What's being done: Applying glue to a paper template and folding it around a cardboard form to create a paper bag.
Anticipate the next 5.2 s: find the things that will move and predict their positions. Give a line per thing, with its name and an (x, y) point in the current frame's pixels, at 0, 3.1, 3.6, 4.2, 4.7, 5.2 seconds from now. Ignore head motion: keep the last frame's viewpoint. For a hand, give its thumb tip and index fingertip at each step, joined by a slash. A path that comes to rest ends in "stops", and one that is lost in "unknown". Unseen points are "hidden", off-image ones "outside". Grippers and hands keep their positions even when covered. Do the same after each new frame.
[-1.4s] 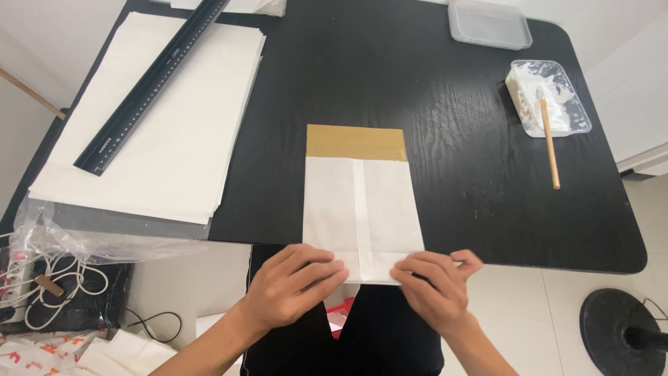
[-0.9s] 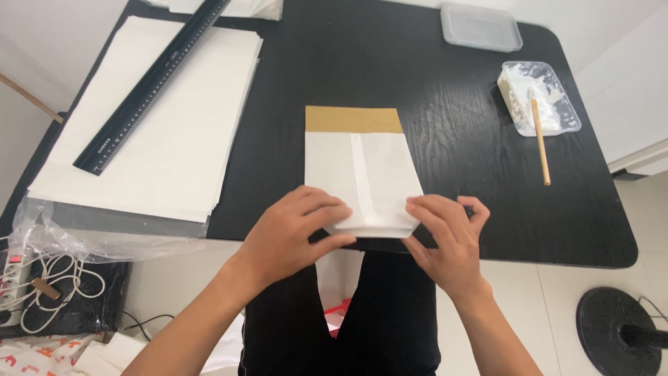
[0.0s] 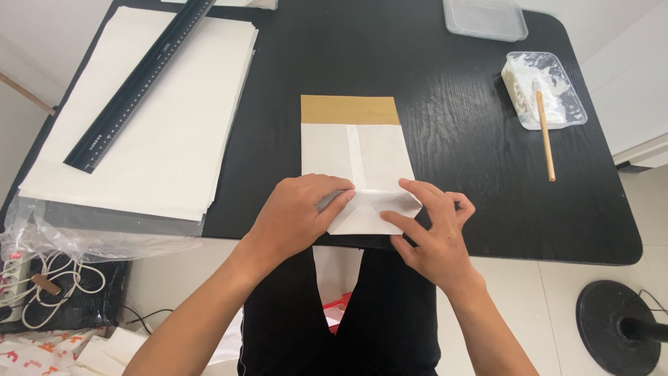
white paper bag: (356, 175) hidden hidden (508, 206) (405, 90) outside
brown cardboard form: (350, 113) hidden hidden (251, 157) (330, 140) (330, 140)
black ruler: (147, 76) (147, 76) (147, 76) (147, 76) (147, 76) (131, 59)

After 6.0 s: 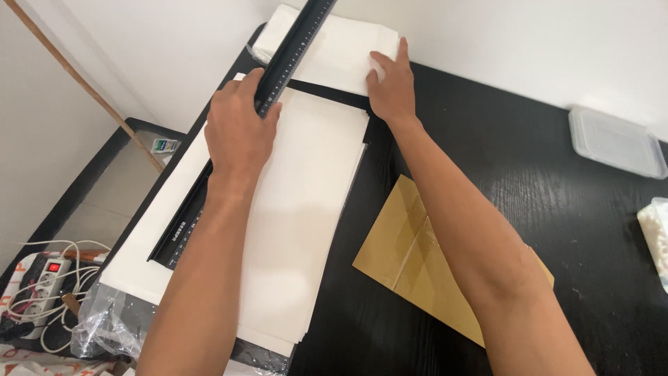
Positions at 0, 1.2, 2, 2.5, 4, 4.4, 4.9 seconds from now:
brown cardboard form: (438, 266) (438, 266) (438, 266) (438, 266) (438, 266) (438, 266) (485, 279)
black ruler: (245, 127) (240, 137) (241, 136) (242, 137) (232, 147) (236, 143) (236, 143)
white paper sheet: hidden hidden hidden (280, 209) (285, 241) (305, 269) (287, 232)
left hand: (276, 106)/(257, 71) (273, 115)/(266, 95) (272, 115)/(269, 100) (267, 122)/(268, 104) (224, 177)/(229, 155) (291, 200)/(290, 183) (342, 291)/(333, 275)
right hand: (373, 71)/(372, 54) (339, 91)/(359, 62) (338, 90)/(360, 64) (321, 207)/(306, 173) (321, 324)/(318, 315) (374, 373)/(371, 357) (453, 335)/(451, 280)

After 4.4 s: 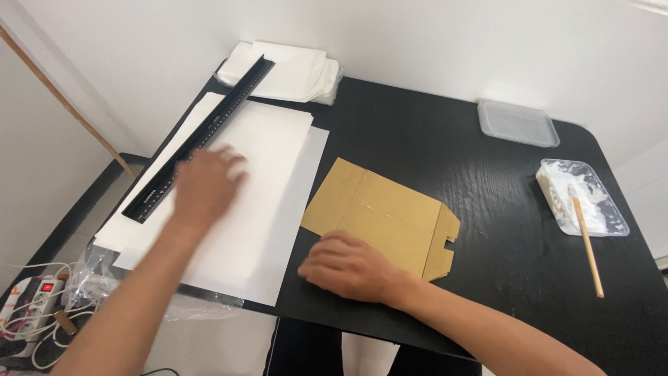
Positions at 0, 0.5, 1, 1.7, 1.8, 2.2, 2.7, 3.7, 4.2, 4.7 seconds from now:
brown cardboard form: (383, 218) (397, 219) (404, 219) (450, 261) (450, 269) (462, 316) (468, 170) (413, 205) (412, 206) (408, 219)
white paper sheet: (245, 209) (241, 198) (248, 195) (347, 202) (352, 197) (380, 183) (410, 216) (406, 227) (406, 227) (399, 245)
left hand: (242, 173)/(243, 163) (288, 242)/(283, 233) (289, 215)/(279, 216) (346, 227)/(339, 211) (352, 218)/(347, 203) (367, 200)/(370, 190) (390, 228)/(390, 214) (377, 194)/(375, 188) (370, 196)/(371, 185) (380, 193)/(366, 180)
right hand: (301, 282)/(301, 273) (372, 261)/(373, 224) (309, 231)/(294, 205) (408, 313)/(413, 255) (440, 348)/(447, 273) outside/(523, 356) (478, 242)/(468, 205) (460, 201)/(455, 188) (461, 206)/(456, 191) (434, 205)/(443, 188)

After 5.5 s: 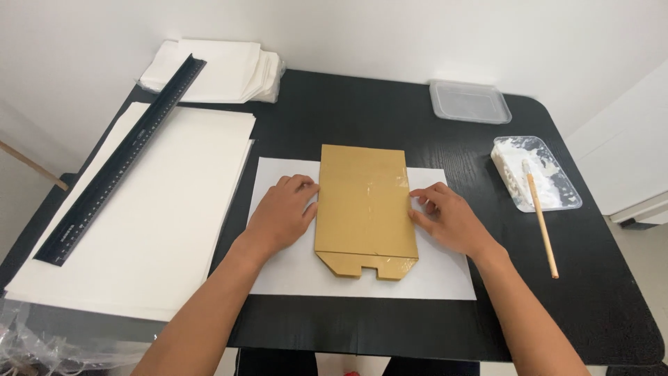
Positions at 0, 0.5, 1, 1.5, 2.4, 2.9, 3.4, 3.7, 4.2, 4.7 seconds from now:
brown cardboard form: (365, 209) (366, 207) (362, 200) (364, 195) (363, 191) stops

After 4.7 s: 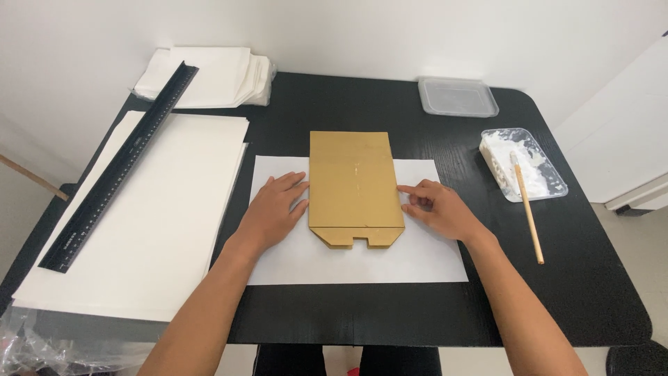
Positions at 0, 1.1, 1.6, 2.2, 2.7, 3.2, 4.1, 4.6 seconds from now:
left hand: (308, 200)/(309, 184) (309, 198)/(308, 183) (309, 199)/(308, 183) (309, 200)/(309, 184) (310, 199)/(309, 184) (291, 196)/(281, 171) (285, 196)/(269, 177) (285, 202)/(269, 177)

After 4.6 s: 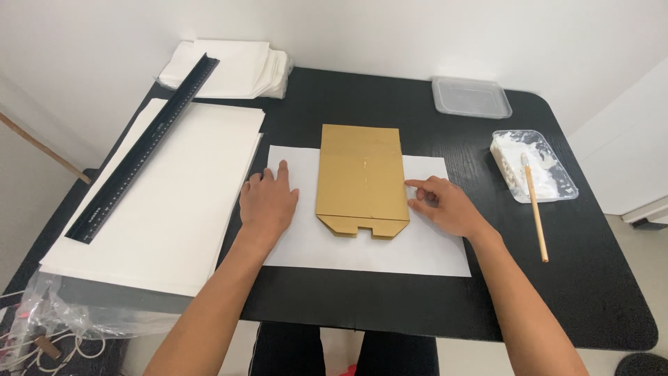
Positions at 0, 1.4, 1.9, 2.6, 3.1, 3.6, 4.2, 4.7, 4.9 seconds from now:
white paper sheet: (360, 210) (384, 242) (385, 241) (365, 216) (366, 217) (372, 220) (379, 224) stops
left hand: (294, 191)/(280, 166) (400, 192)/(365, 190) (394, 204)/(365, 195) (324, 193)/(326, 184) (332, 202)/(335, 183) (340, 217)/(348, 197) (347, 223)/(353, 199) stops
right hand: (409, 203)/(408, 185) (409, 204)/(407, 186) (409, 202)/(407, 185) (409, 201)/(406, 186) (407, 196)/(404, 184) (403, 199)/(396, 184) (409, 190)/(428, 176) (414, 194)/(426, 166) (420, 187)/(437, 151)

